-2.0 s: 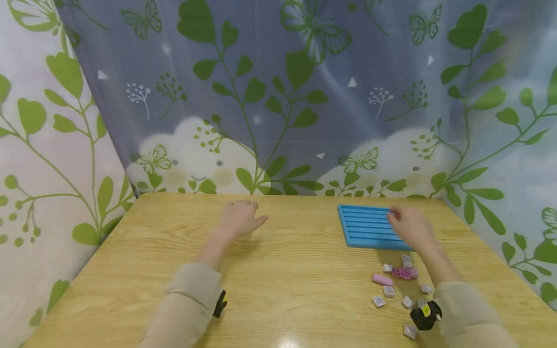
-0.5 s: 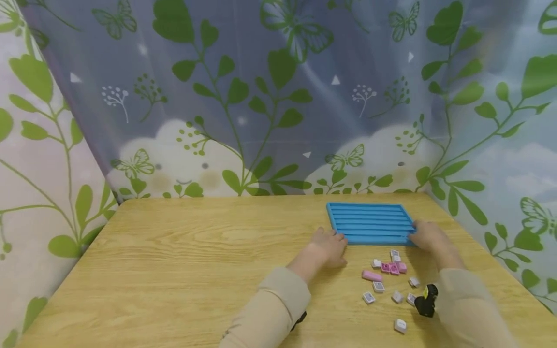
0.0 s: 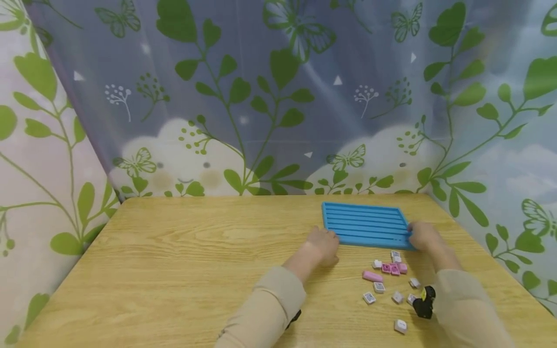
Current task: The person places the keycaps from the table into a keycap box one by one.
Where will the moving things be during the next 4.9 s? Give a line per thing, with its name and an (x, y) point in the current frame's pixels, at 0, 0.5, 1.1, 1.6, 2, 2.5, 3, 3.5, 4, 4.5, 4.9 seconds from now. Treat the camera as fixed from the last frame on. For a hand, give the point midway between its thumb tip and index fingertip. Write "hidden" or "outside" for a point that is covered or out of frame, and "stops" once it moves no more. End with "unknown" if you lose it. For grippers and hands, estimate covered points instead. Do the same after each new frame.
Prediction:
blue slotted keycap tray: (367, 225) (347, 224) (331, 225) (321, 226) (314, 229) (305, 233) (294, 241) (288, 248) (284, 252) stops
left hand: (335, 246) (315, 245) (299, 242) (287, 241) (278, 243) (270, 246) (258, 255) (249, 265) (247, 275) (260, 272) (264, 271)

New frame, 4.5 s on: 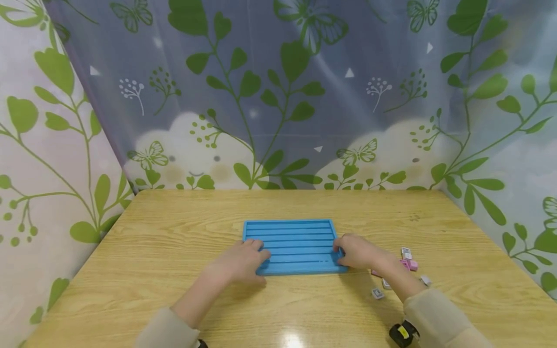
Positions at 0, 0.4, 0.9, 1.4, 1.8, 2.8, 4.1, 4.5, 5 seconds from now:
white keycap: (386, 260) (386, 260) (386, 260) (386, 260) (386, 260) (386, 260) (385, 257) (381, 250) (361, 237)
left hand: (268, 265) (272, 265) (274, 263) (274, 262) (276, 261) stops
right hand: (333, 253) (333, 254) (333, 254) (337, 250) (361, 238) (372, 245) (376, 256) (373, 249) (353, 238)

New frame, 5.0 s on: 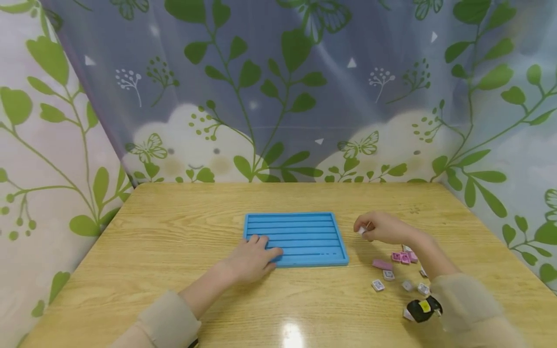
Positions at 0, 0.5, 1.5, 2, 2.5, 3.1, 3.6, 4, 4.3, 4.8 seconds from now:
white keycap: (362, 230) (325, 218) (298, 219) (286, 216) (267, 212) (261, 216) (253, 218) stops
right hand: (354, 231) (319, 222) (293, 223) (281, 218) (265, 211) (258, 214) (250, 215) stops

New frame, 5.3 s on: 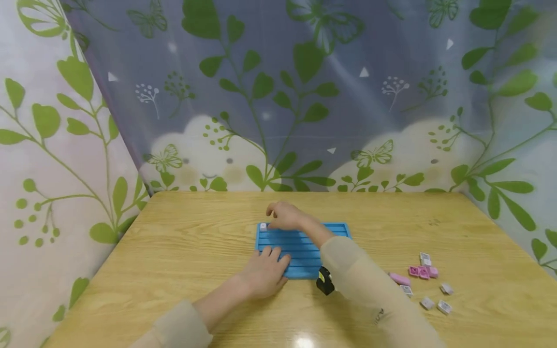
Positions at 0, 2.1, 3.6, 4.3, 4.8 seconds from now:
white keycap: (425, 257) hidden (307, 225) (297, 223) (295, 224)
right hand: (268, 219) (402, 238) (302, 223) (292, 222) (290, 223)

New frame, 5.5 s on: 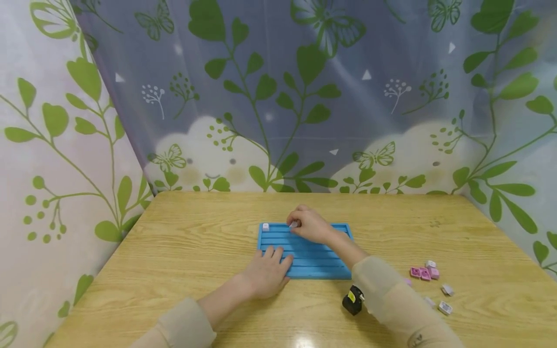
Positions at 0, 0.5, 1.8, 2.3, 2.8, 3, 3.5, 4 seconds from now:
white keycap: (293, 224) (284, 224) (275, 227) stops
right hand: (289, 224) (281, 221) (273, 224) (271, 225) (271, 222) (273, 221) (294, 214) (322, 211)

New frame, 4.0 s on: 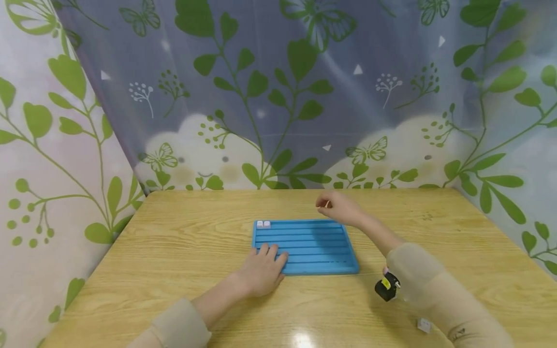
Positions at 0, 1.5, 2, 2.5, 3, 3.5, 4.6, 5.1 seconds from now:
white keycap: hidden hidden hidden hidden (410, 238) (391, 238) (353, 239) (333, 234)
right hand: (316, 207) (411, 254) (412, 254) (417, 246) (400, 238) (380, 237) (346, 239) (328, 233)

